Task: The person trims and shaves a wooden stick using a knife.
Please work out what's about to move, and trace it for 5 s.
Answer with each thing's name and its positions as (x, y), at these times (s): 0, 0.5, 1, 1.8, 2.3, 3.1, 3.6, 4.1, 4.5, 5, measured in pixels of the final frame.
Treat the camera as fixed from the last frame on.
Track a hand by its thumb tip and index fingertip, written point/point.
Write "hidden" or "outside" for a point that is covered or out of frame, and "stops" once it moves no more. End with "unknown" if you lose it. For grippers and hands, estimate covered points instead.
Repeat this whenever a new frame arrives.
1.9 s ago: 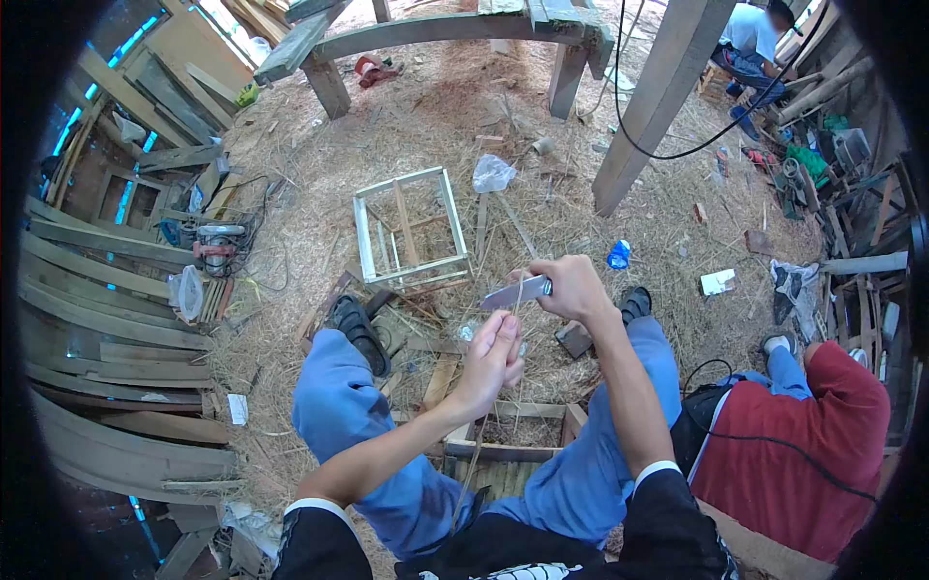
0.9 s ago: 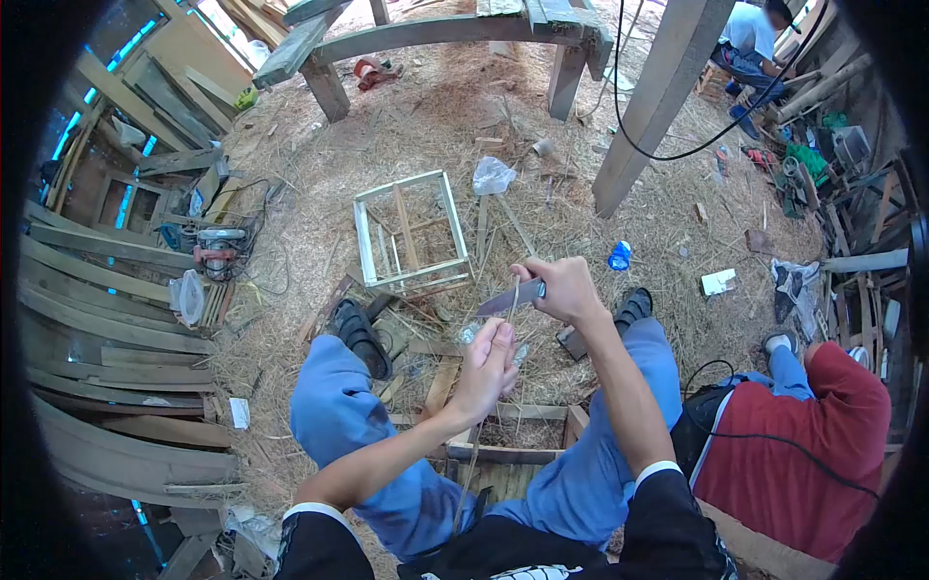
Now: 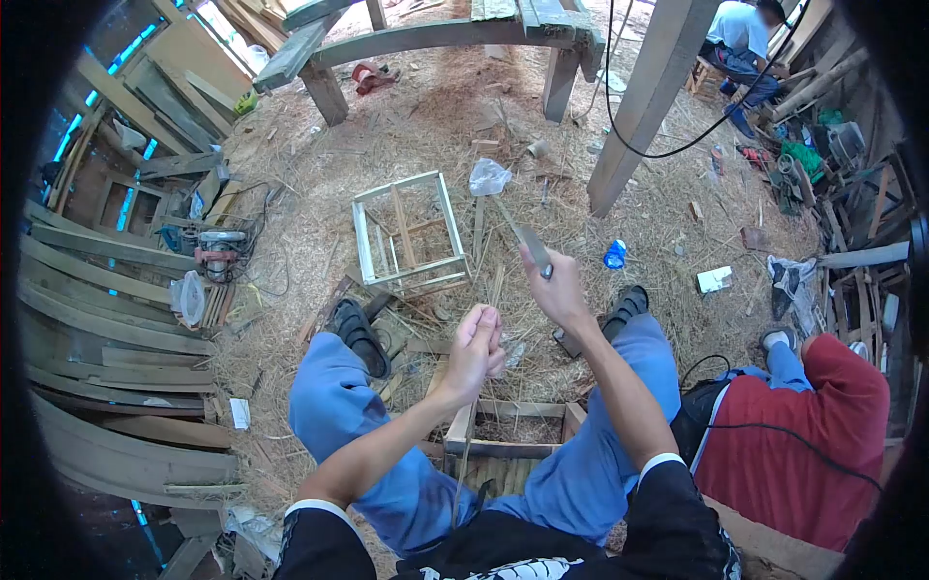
knife with steel blade: (539, 255) (548, 278) (554, 283) (538, 271) (520, 284) (555, 264) (504, 281) (486, 304) (505, 284) (486, 314)
thin wooden stick: (478, 389) (477, 407) (489, 404) (483, 396) (477, 397) (492, 378) (472, 334) (462, 352) (477, 341) (467, 356)
left hand: (490, 308)/(496, 326) (499, 322)/(504, 338) (508, 322)/(520, 334) (501, 317)/(508, 325) (493, 317)/(501, 319) (520, 329)/(527, 325) (492, 310)/(500, 295) (487, 321)/(499, 311) (486, 327)/(494, 307) (481, 332)/(493, 335)
right hand: (522, 253)/(527, 261) (517, 287)/(512, 306) (522, 294)/(522, 305) (526, 284)/(539, 284) (506, 300)/(509, 306) (537, 274)/(534, 285) (514, 300)/(512, 290) (499, 318)/(511, 308) (517, 297)/(531, 295) (499, 325)/(514, 308)

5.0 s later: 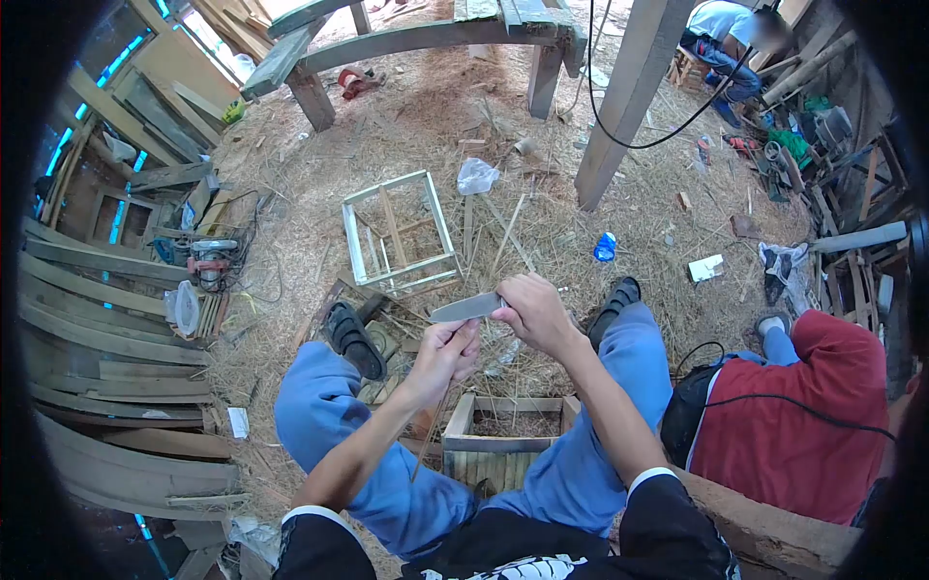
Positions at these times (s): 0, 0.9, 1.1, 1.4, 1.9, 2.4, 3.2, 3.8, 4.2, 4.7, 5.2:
knife with steel blade: (478, 306) (500, 285) (504, 284) (517, 305) (501, 291) (485, 293) (502, 296) (502, 288) (521, 279) (501, 292) (526, 254)
thin wooden stick: (460, 348) (471, 375) (475, 375) (480, 383) (470, 373) (460, 379) (485, 386) (484, 388) (481, 386) (478, 384) (445, 355)
left hand: (473, 323)/(485, 326) (467, 304)/(486, 309) (474, 302)/(483, 312) (487, 309)/(490, 326) (474, 297)/(481, 315) (469, 305)/(474, 322) (499, 319)/(501, 337) (498, 321)/(501, 338) unknown
right hand: (490, 316)/(505, 299) (510, 297)/(526, 291) (512, 300)/(526, 288) (517, 335)/(535, 325) (507, 307)/(512, 298) (491, 307)/(489, 301) (505, 300)/(510, 293) (513, 281)/(525, 284) (530, 276)/(535, 273) (514, 301)/(510, 286) (503, 254)/(505, 265)

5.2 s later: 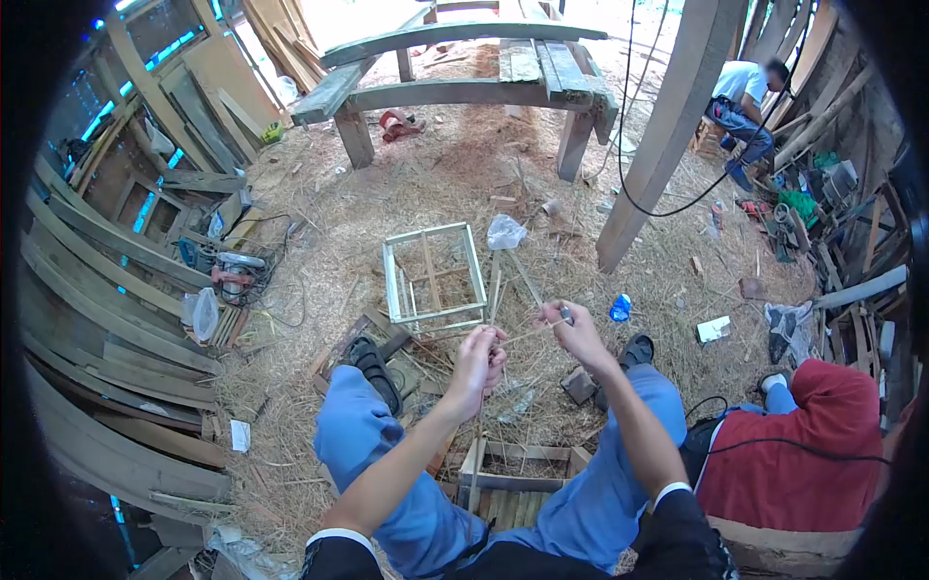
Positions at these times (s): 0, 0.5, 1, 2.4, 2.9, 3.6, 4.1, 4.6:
knife with steel blade: (560, 307) (564, 292) (560, 303) (520, 337) (547, 313) (523, 344) (534, 330) (524, 347)
thin wooden stick: (483, 391) (500, 381) (515, 396) (500, 371) (491, 384) (503, 387) (493, 388) (502, 387)
left hand: (492, 329)/(502, 338) (508, 331)/(516, 342) (536, 347)/(546, 347) (514, 351)/(525, 342) (505, 360)/(515, 339) (521, 361)/(531, 348) (514, 356)/(520, 337) (524, 360)/(534, 349)
right hand: (542, 306)/(540, 317) (568, 302)/(580, 303) (544, 303)/(551, 319) (526, 348)/(536, 343) (553, 325)/(560, 329) (538, 344)/(550, 339) (541, 341)/(554, 345) (534, 357)/(545, 347)

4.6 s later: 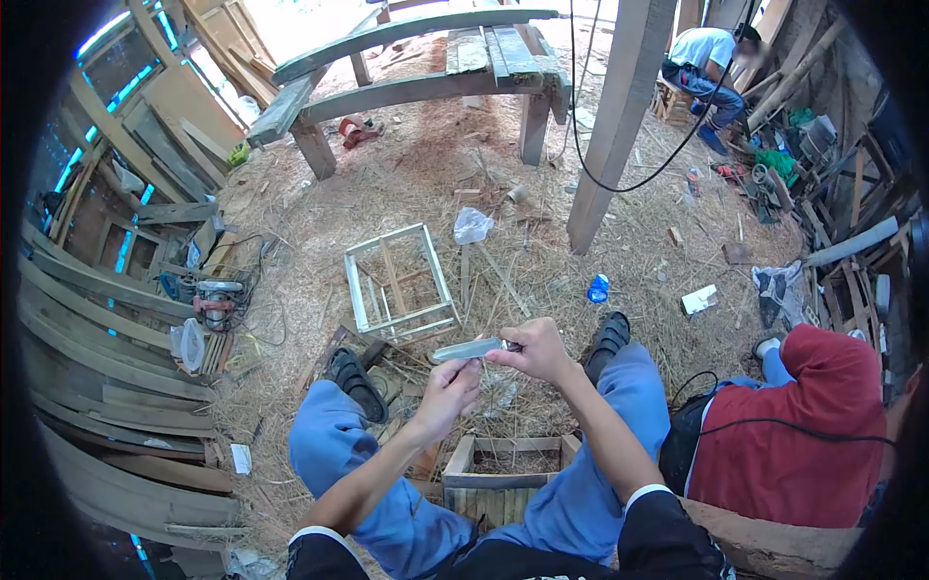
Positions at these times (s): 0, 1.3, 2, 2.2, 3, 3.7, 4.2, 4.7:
knife with steel blade: (479, 348) (485, 354) (470, 350) (473, 351) (502, 343) (479, 347) (533, 297) (473, 340)
left hand: (477, 363)/(488, 349) (482, 363)/(484, 338) (476, 367)/(485, 365) (478, 367)/(482, 377) (479, 360)/(486, 339) (476, 358)/(485, 344) stops
right hand: (489, 357)/(503, 345) (486, 366)/(508, 349) (473, 358)/(487, 351) (475, 362)/(488, 352) (502, 355)/(524, 340) (479, 360)/(510, 346) (534, 307)/(547, 312) (482, 343)/(505, 339)

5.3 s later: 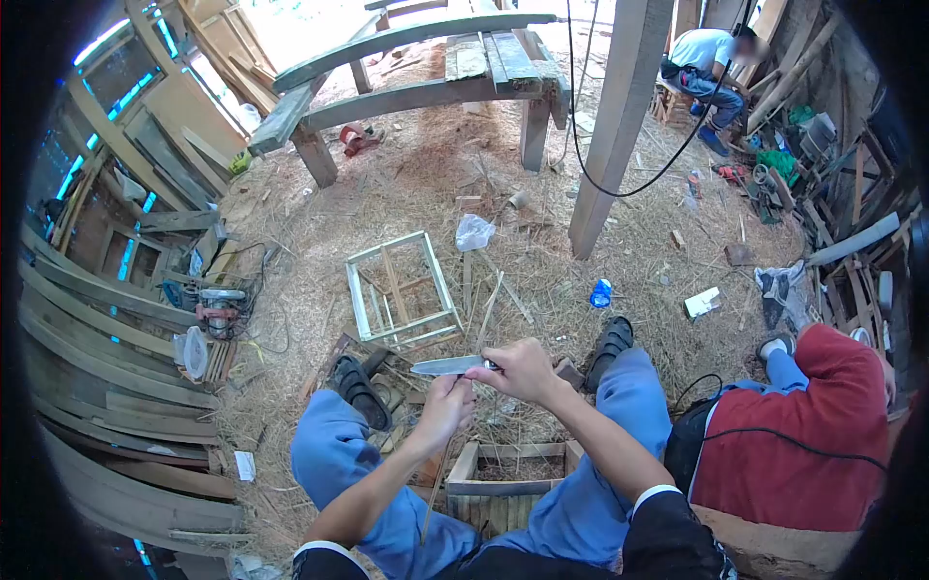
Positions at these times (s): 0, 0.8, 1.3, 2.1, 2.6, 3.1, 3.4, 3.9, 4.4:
knife with steel blade: (459, 365) (497, 339) (484, 326) (482, 346) (474, 353) (484, 349) (504, 336) (489, 356) (476, 348)
left hand: (469, 379)/(474, 381) (472, 365)/(482, 371) (449, 358)/(461, 368) (472, 355)/(484, 366) (471, 359)/(477, 375) (466, 354)/(474, 372) (462, 358)/(476, 360) (465, 362)/(475, 361) (479, 365)/(485, 370)
right hand: (468, 377)/(497, 370) (503, 349)/(532, 343) (490, 341)/(520, 338) (487, 359)/(519, 350) (481, 366)/(512, 354) (493, 363)/(514, 347) (510, 350)/(532, 340) (496, 367)/(520, 357) (483, 362)/(514, 351)

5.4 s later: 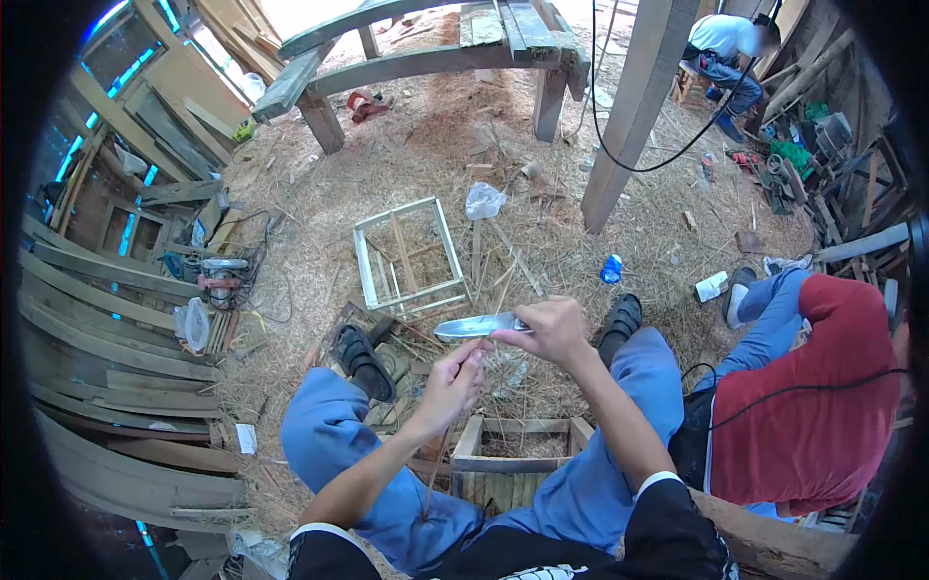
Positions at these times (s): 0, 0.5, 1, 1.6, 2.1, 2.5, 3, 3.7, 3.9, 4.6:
knife with steel blade: (486, 325) (525, 272) (533, 283) (506, 310) (488, 332) (489, 342) (518, 294) (537, 285) (525, 302) (587, 223)
thin wooden stick: (463, 383) (458, 386) (468, 378) (480, 392) (477, 396) (477, 398) (465, 402) (468, 395) (473, 394) (475, 407)
left hand: (480, 351)/(493, 347) (475, 346)/(489, 340) (479, 337)/(490, 321) (490, 336)/(502, 328) (489, 341)/(494, 354) (492, 354)/(498, 363) (477, 352)/(483, 361) (481, 346)/(492, 342) (490, 342)/(502, 335) (496, 367)/(512, 358)
right hand: (505, 320)/(536, 314) (527, 287)/(553, 298) (538, 297)/(559, 306) (511, 323)/(538, 320) (496, 344)/(525, 335) (498, 356)/(528, 339) (523, 308)/(548, 307) (543, 297)/(569, 304) (529, 316)/(557, 312) (585, 248)/(597, 263)

